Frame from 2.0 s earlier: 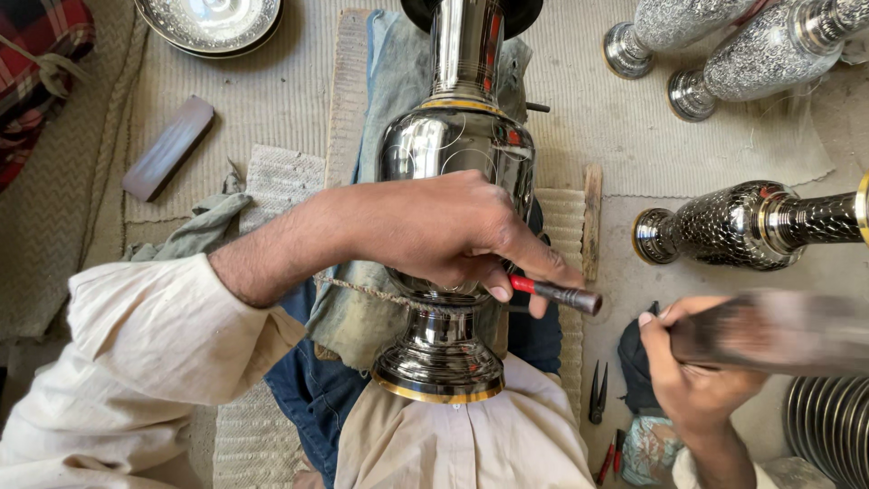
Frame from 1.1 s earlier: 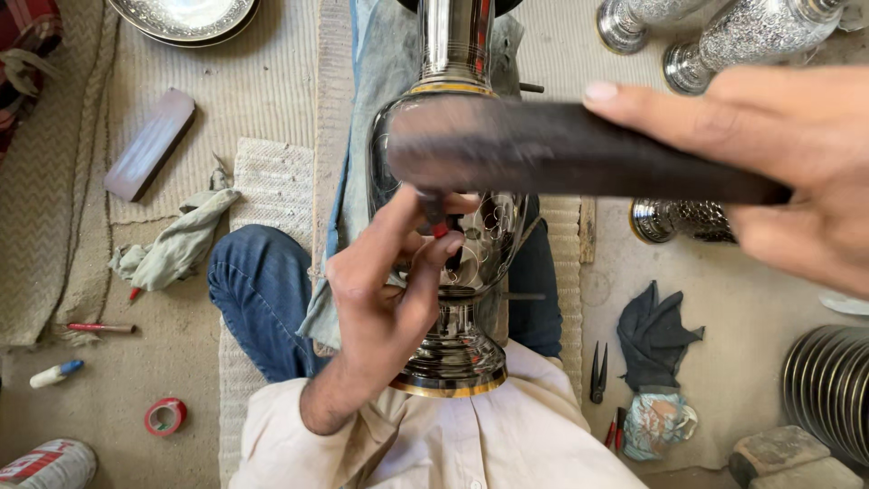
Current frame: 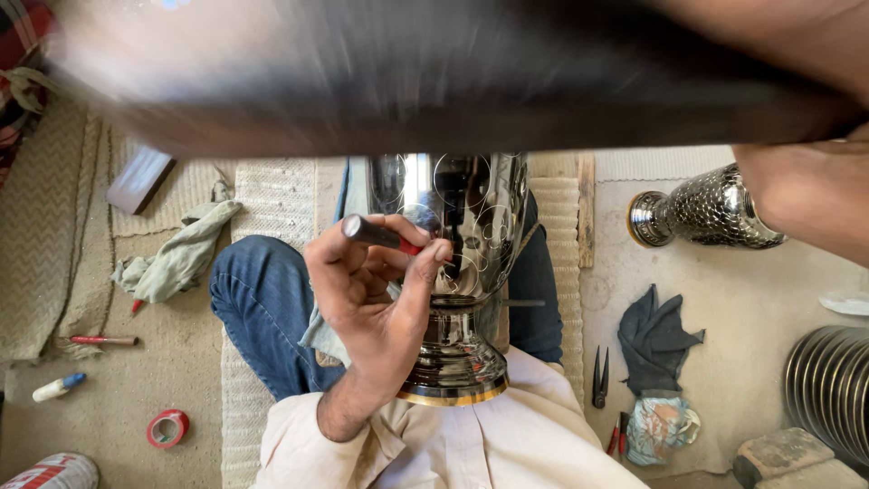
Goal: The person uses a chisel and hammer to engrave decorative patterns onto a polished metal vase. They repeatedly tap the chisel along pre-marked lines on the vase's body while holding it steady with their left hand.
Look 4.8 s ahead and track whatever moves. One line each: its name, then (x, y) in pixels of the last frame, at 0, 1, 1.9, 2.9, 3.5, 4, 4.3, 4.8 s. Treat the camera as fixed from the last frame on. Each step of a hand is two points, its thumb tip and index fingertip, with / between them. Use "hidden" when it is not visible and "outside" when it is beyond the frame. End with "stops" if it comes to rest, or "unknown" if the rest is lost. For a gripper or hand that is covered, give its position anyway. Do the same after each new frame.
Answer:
metal chisel with red band: (398, 242) (458, 227) (519, 266) (449, 258) (466, 251) (507, 255) (530, 279) (531, 312)
dark wooden mallet bar: (448, 82) (617, 141) (633, 257) (561, 173) (634, 149) (630, 227) (749, 264) (618, 328)
left hand: (434, 247)/(371, 225) (464, 243)/(462, 186) (489, 281)/(554, 235) (453, 267)/(439, 225) (466, 261)/(472, 216) (497, 268)/(538, 214) (503, 290)/(578, 251) (500, 324)/(592, 317)
right hand: (738, 157)/(582, 92) (732, 190)/(670, 105) (652, 296)/(679, 259) (713, 203)/(649, 148) (695, 227)/(665, 141) (668, 273)/(682, 178) (645, 296)/(670, 279) (590, 321)/(620, 311)

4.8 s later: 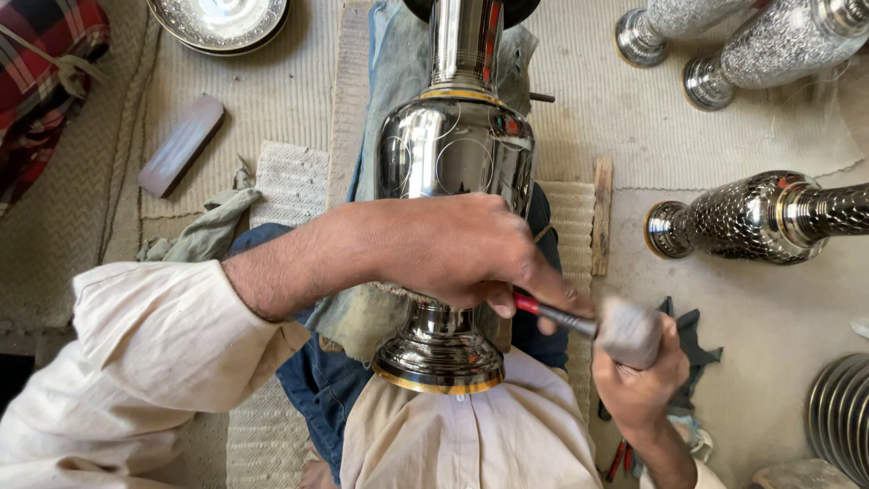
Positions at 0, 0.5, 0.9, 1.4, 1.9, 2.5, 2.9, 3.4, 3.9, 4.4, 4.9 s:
metal chisel with red band: (538, 308) (540, 311) (520, 238) (520, 283) (497, 238) (419, 232) (406, 253) (401, 274) (388, 196) (495, 141) (504, 154)
dark wooden mallet bar: (631, 337) (636, 343) (700, 286) (779, 341) (675, 222) (565, 147) (465, 171) (469, 191) (655, 113) (675, 158) (701, 87)
left hand: (506, 318)/(599, 316) (518, 320)/(602, 327) (507, 270)/(562, 199) (493, 297)/(567, 273) (481, 258)/(515, 200) (433, 241)/(414, 192) (430, 259)/(396, 232) (430, 283)/(372, 259) (417, 214)/(363, 157) (495, 173)/(510, 80) (494, 191)/(520, 100)
right hand: (603, 329)/(634, 319) (621, 327)/(644, 330) (613, 318)/(698, 287) (693, 311)/(822, 306) (686, 262)/(759, 194) (715, 187)/(597, 105) (683, 171)/(506, 100) (636, 176)/(428, 140) (663, 232)/(649, 51) (639, 258)/(666, 159) (663, 181)/(677, 145)

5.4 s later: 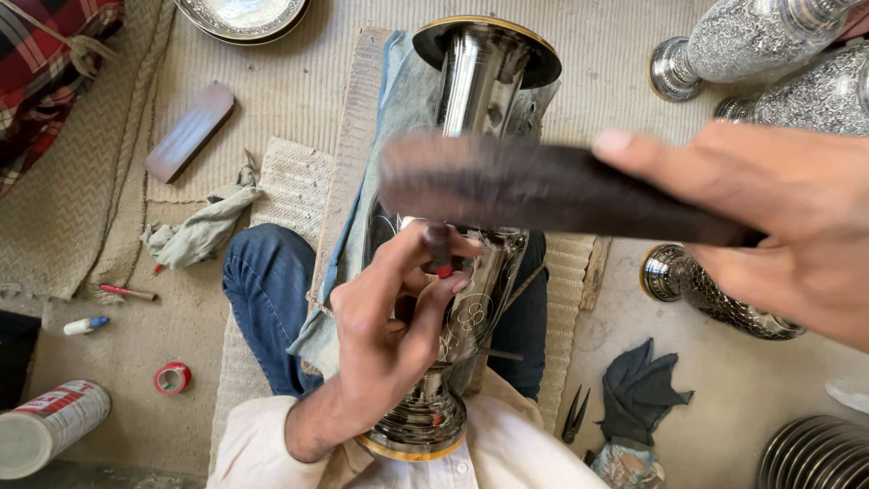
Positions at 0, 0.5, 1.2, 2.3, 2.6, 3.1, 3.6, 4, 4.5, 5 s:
metal chisel with red band: (443, 261) (410, 294) (500, 236) (444, 237) (448, 247) (523, 259) (526, 264) (490, 241) (415, 256) (426, 248)
dark wooden mallet bar: (563, 190) (475, 223) (711, 249) (600, 136) (593, 183) (723, 250) (651, 259) (621, 212) (495, 108) (603, 56)
left hand: (446, 277)/(436, 219) (431, 302)/(375, 291) (495, 266)/(525, 196) (462, 252)/(432, 196) (461, 255)/(441, 204) (504, 280)/(571, 227) (499, 284)/(565, 233) (476, 265)/(508, 195) (441, 269)/(398, 225) (454, 262)/(410, 217)
right hand: (690, 233)/(627, 134) (726, 228)/(537, 179) (642, 321)/(689, 246) (713, 195)/(645, 98) (710, 181)/(597, 113) (677, 319)/(757, 241) (660, 304)/(707, 252) (685, 281)/(667, 182) (677, 165)/(531, 75) (696, 161)/(585, 65)

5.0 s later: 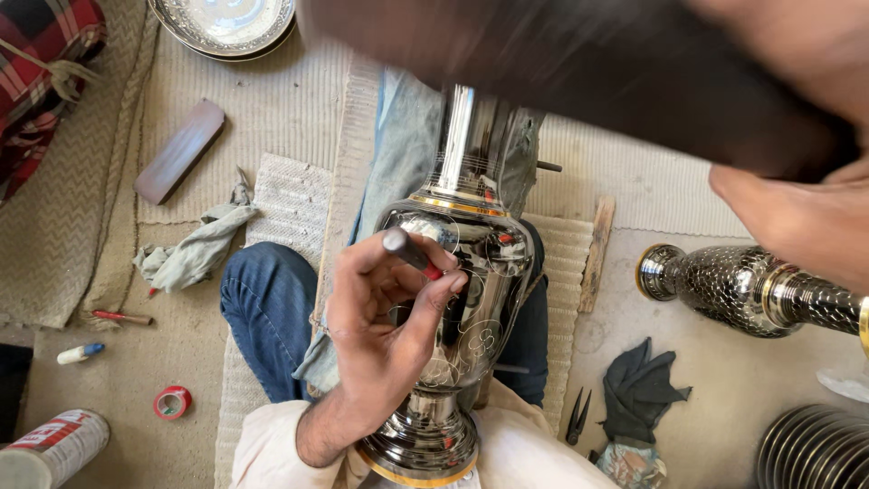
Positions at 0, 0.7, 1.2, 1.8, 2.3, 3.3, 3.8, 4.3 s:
metal chisel with red band: (424, 264) (473, 257) (533, 295) (535, 350) (544, 292) (549, 307) (518, 245) (454, 235)
dark wooden mallet bar: (597, 68) (632, 121) (663, 308) (636, 373) (721, 377) (649, 326) (773, 255) (597, 134)
left hand: (453, 276)/(407, 233) (478, 283)/(474, 219) (510, 315)/(563, 270) (496, 352)/(584, 356) (522, 301)/(604, 285) (513, 310)/(615, 303) (500, 267)/(545, 199) (462, 256)/(450, 185)
right hand: (693, 171)/(580, 78) (686, 227)/(654, 87) (646, 337)/(723, 279) (611, 374)/(641, 359) (632, 350)/(658, 348) (642, 339)/(697, 326) (690, 278)/(722, 277) (690, 193)/(645, 78)

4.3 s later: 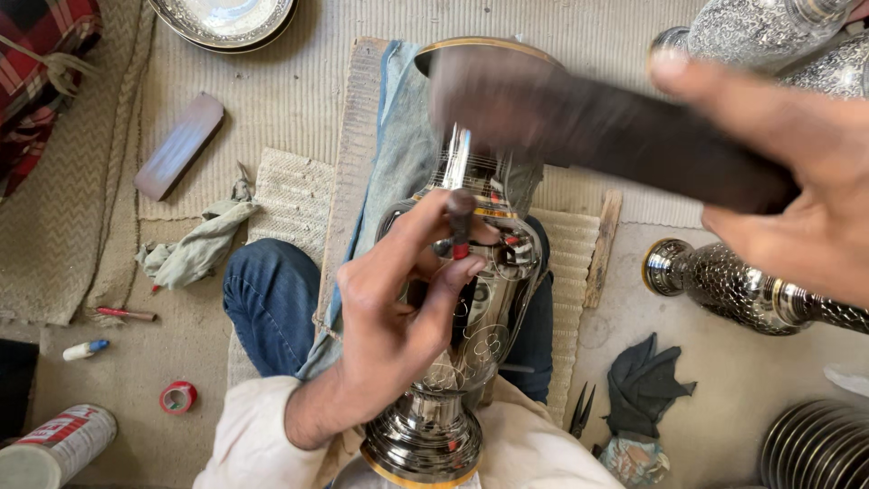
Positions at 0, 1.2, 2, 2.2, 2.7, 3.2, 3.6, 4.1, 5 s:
metal chisel with red band: (460, 238) (433, 255) (518, 246) (539, 258) (555, 301) (451, 250) (454, 269) (516, 256) (560, 341)
dark wooden mallet bar: (611, 129) (530, 136) (640, 218) (654, 245) (764, 295) (612, 192) (569, 207) (704, 163) (681, 385)
left hand: (469, 259)/(456, 186) (464, 271)/(407, 230) (504, 275)/(533, 204) (529, 281)/(575, 217) (508, 310)/(605, 282) (474, 272)/(437, 218) (474, 277)/(436, 233) (506, 285)/(527, 215) (527, 356)/(607, 340)
right hand: (710, 191)/(665, 70) (729, 140)/(591, 73) (699, 283)/(697, 186) (679, 304)/(712, 231) (643, 318)/(669, 306) (680, 247)/(686, 165) (708, 226)/(624, 146) (720, 268)/(709, 156) (624, 361)/(680, 353)

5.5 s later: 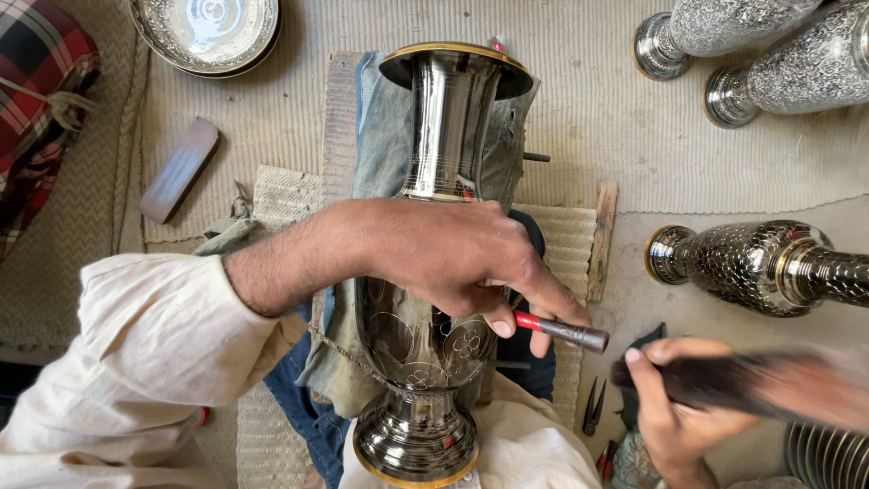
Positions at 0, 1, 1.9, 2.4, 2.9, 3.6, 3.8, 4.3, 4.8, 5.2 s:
metal chisel with red band: (545, 326) (520, 305) (441, 237) (385, 259) (372, 282) (456, 222) (474, 223) (479, 226) (501, 220) (536, 227)
dark wooden mallet bar: (754, 383) (762, 368) (660, 105) (498, 159) (385, 82) (628, 160) (694, 144) (814, 210) (690, 123) (726, 148)
left hand: (508, 336)/(596, 331) (484, 312)/(570, 297) (444, 261)/(443, 194) (412, 273)/(366, 228) (407, 290)/(344, 268) (473, 244)/(437, 176) (482, 244)/(471, 182) (489, 239)/(483, 181) (495, 236)/(517, 176) (505, 245)/(572, 189)
right hand: (638, 349)/(691, 347) (673, 334)/(824, 346) (654, 226)/(629, 101) (660, 130)/(488, 100) (615, 131)/(525, 41) (613, 275)/(586, 177) (641, 256)/(671, 163) (735, 224)/(760, 195) (670, 239)/(706, 117) (652, 274)/(705, 190)

